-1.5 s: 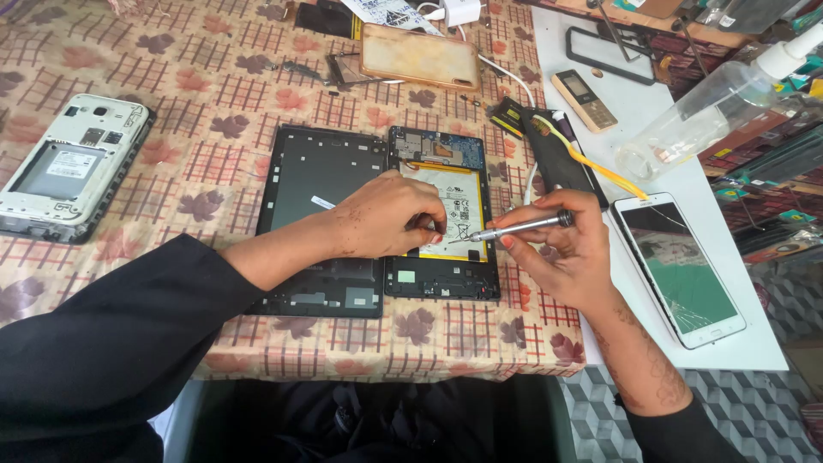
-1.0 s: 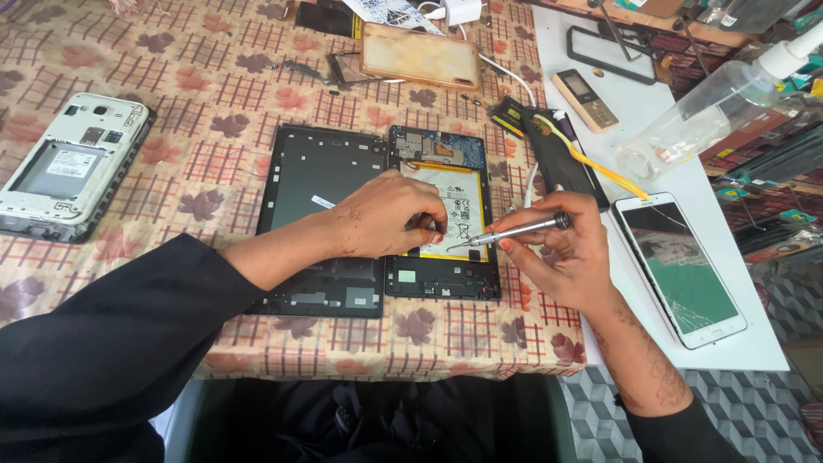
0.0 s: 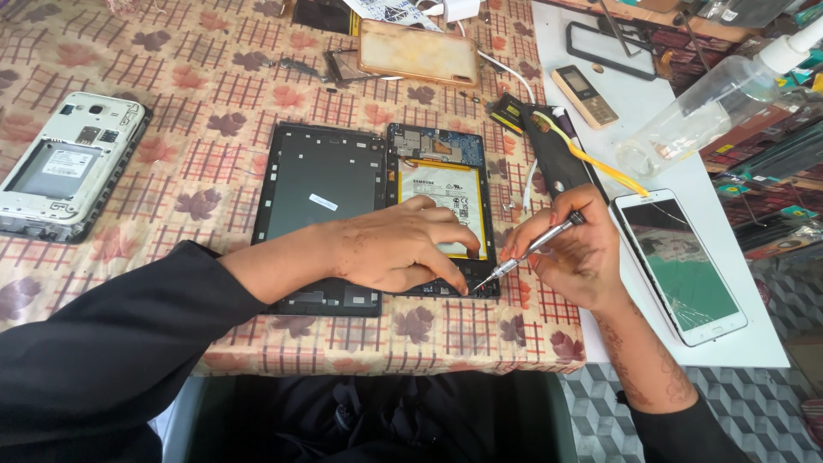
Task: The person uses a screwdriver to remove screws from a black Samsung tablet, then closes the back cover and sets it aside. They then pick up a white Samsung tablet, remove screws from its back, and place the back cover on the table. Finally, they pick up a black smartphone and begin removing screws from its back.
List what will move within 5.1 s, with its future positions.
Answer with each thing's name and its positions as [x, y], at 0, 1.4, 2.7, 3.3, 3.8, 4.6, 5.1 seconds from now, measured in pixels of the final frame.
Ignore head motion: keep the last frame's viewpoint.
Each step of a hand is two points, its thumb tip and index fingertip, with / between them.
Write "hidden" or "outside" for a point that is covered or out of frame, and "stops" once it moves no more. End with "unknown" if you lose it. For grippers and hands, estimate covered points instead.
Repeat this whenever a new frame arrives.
silver precision screwdriver: [530, 250] [526, 248] [514, 267] [507, 278] stops
right hand: [537, 256]/[560, 219] [524, 259]/[560, 206] [507, 281]/[557, 243] [502, 293]/[537, 253] [494, 292]/[543, 248] [487, 298]/[547, 250] [493, 298]/[540, 248]

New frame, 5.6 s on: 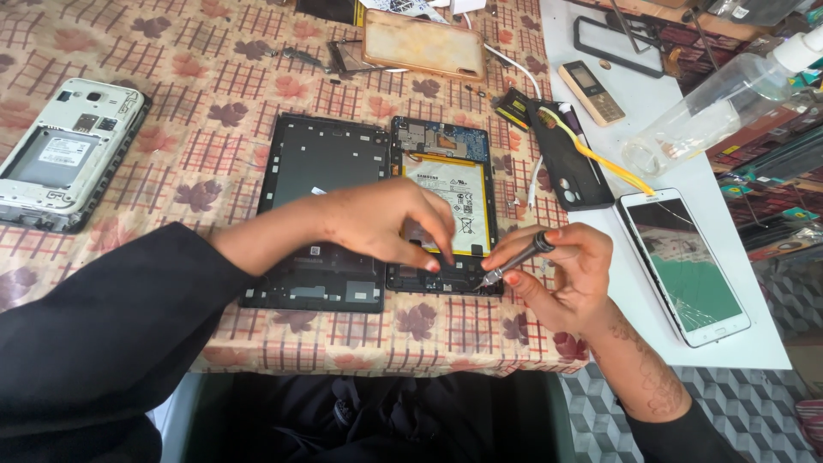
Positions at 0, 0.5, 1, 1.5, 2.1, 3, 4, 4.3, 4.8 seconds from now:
silver precision screwdriver: [514, 261] [513, 261] [515, 267] [516, 267] [530, 236] [508, 222] [513, 248] stops
left hand: [431, 274]/[445, 265] [369, 241]/[376, 223] [387, 246]/[392, 235] [439, 245]/[439, 234] [439, 239]/[442, 231] [436, 243]/[436, 232] [436, 282]/[434, 241] stops
right hand: [508, 272]/[548, 234] [511, 274]/[547, 236] [498, 282]/[552, 241] [511, 276]/[553, 243] [513, 248]/[578, 216] [505, 234]/[557, 209] [508, 256]/[562, 217] stops

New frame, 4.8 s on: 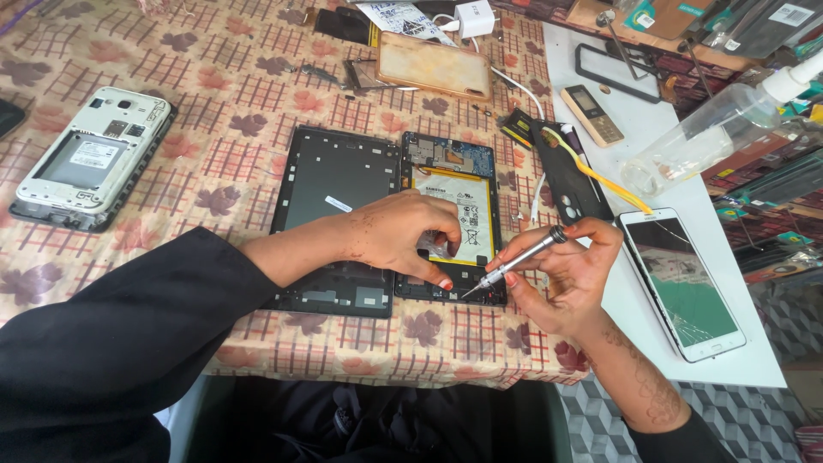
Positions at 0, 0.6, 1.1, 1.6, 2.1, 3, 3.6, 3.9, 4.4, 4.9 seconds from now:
silver precision screwdriver: [516, 262] [514, 277] [507, 283] [505, 282] [507, 289] [508, 293] [501, 275] [509, 281] [509, 281] [509, 267]
left hand: [443, 291]/[443, 254] [441, 292]/[442, 254] [442, 291]/[444, 254] [441, 293]/[442, 254] [440, 293]/[442, 256] [440, 293]/[442, 256] [441, 294]/[443, 255] [442, 294]/[443, 255] [358, 277]/[372, 266] [399, 266]/[403, 257]
right hand: [511, 270]/[563, 234] [502, 285]/[560, 253] [490, 303]/[545, 259] [500, 296]/[544, 263] [500, 299]/[545, 269] [489, 321]/[559, 275] [498, 294]/[538, 263] [478, 301]/[546, 264] [493, 292]/[551, 261] [488, 286]/[545, 239]

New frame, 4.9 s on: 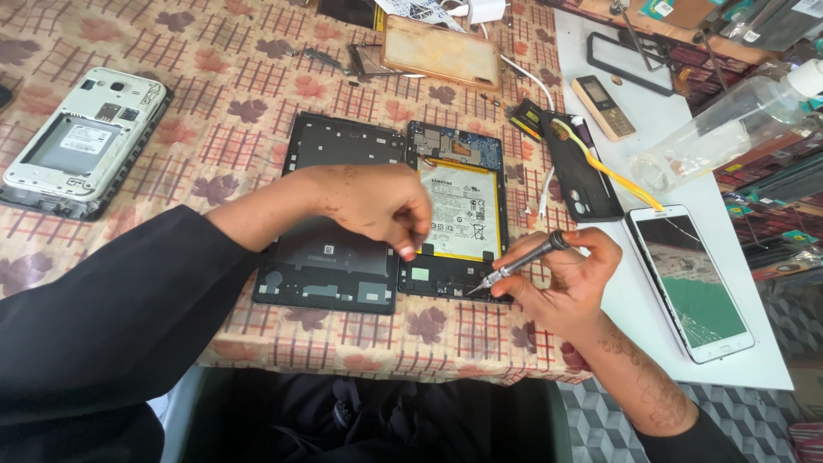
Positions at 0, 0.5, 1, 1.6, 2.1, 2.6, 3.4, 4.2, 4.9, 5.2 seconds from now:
silver precision screwdriver: [519, 262] [522, 257] [531, 235] [534, 251] [538, 250] [536, 249] [520, 239] [534, 238] [531, 258] [529, 268]
left hand: [406, 259]/[410, 250] [459, 265]/[464, 251] [455, 255]/[458, 236] [454, 255]/[456, 237] [454, 255]/[456, 237] [454, 255]/[456, 238] [452, 272]/[455, 241] [448, 291]/[462, 272] stops
right hand: [496, 281]/[557, 235] [501, 271]/[565, 228] [507, 252]/[572, 219] [515, 257]/[581, 222] [520, 256]/[586, 224] [519, 255]/[582, 222] [509, 252]/[571, 205] [519, 243]/[578, 203] [522, 268]/[574, 239] [502, 283]/[562, 243]

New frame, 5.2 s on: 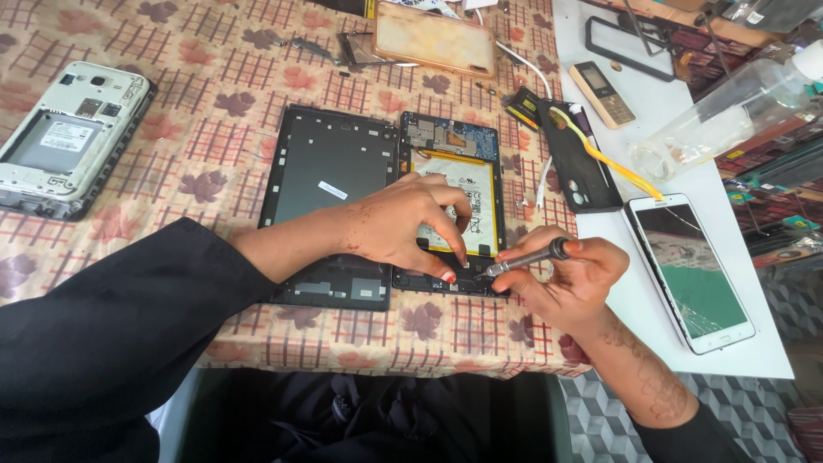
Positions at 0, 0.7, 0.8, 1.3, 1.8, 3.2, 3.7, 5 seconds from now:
silver precision screwdriver: [525, 260] [518, 252] [521, 259] [521, 250] [520, 248] [522, 250] [520, 250] [531, 214]
gray Samsung tablet back cover: [329, 203] [329, 203] [329, 203] [329, 203] [326, 205] [326, 214] [326, 216] [450, 237]
left hand: [443, 286]/[457, 267] [427, 211]/[432, 185] [422, 205]/[428, 178] [423, 215]/[430, 181] [358, 170]/[333, 129] [314, 125]/[295, 102] [316, 125]/[283, 106] [403, 221]/[431, 111]
right hand: [498, 276]/[558, 234] [509, 269]/[555, 237] [498, 274]/[555, 237] [494, 276]/[555, 225] [506, 272]/[560, 228] [508, 268]/[555, 234] [516, 262]/[554, 234] [542, 209]/[536, 185]

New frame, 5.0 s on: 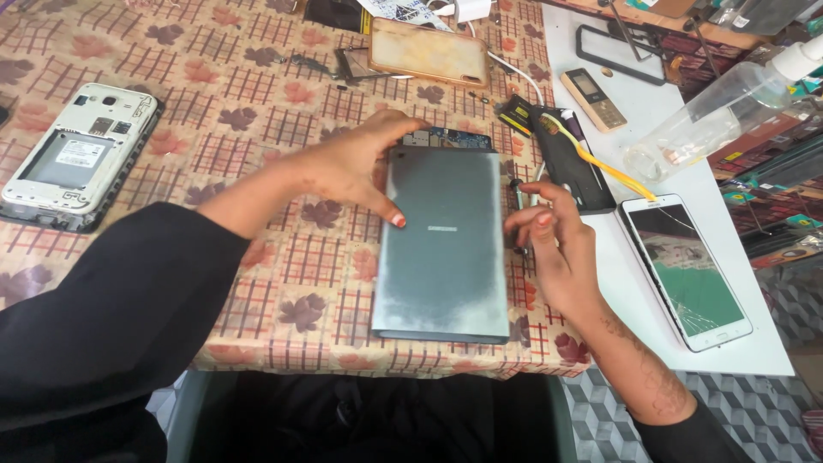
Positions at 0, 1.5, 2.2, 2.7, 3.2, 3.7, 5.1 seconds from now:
gray Samsung tablet back cover: [442, 240] [451, 204] [448, 209] [452, 207] [450, 206] [448, 199] [417, 124]
black Samsung tablet body with battery: [449, 208] [449, 208] [449, 208] [449, 208] [449, 210] [448, 203] [416, 128]
left hand: [398, 227]/[423, 121] [424, 192]/[414, 123] [421, 238]/[427, 161] [410, 275]/[430, 177] [433, 167]/[405, 106] [409, 129]/[417, 120] [367, 79]/[377, 114]
right hand: [532, 211]/[526, 188] [498, 214]/[521, 185] [494, 175]/[513, 131] [463, 122]/[492, 118] [474, 88]/[499, 136] [488, 69]/[487, 112] [450, 187]/[439, 142]

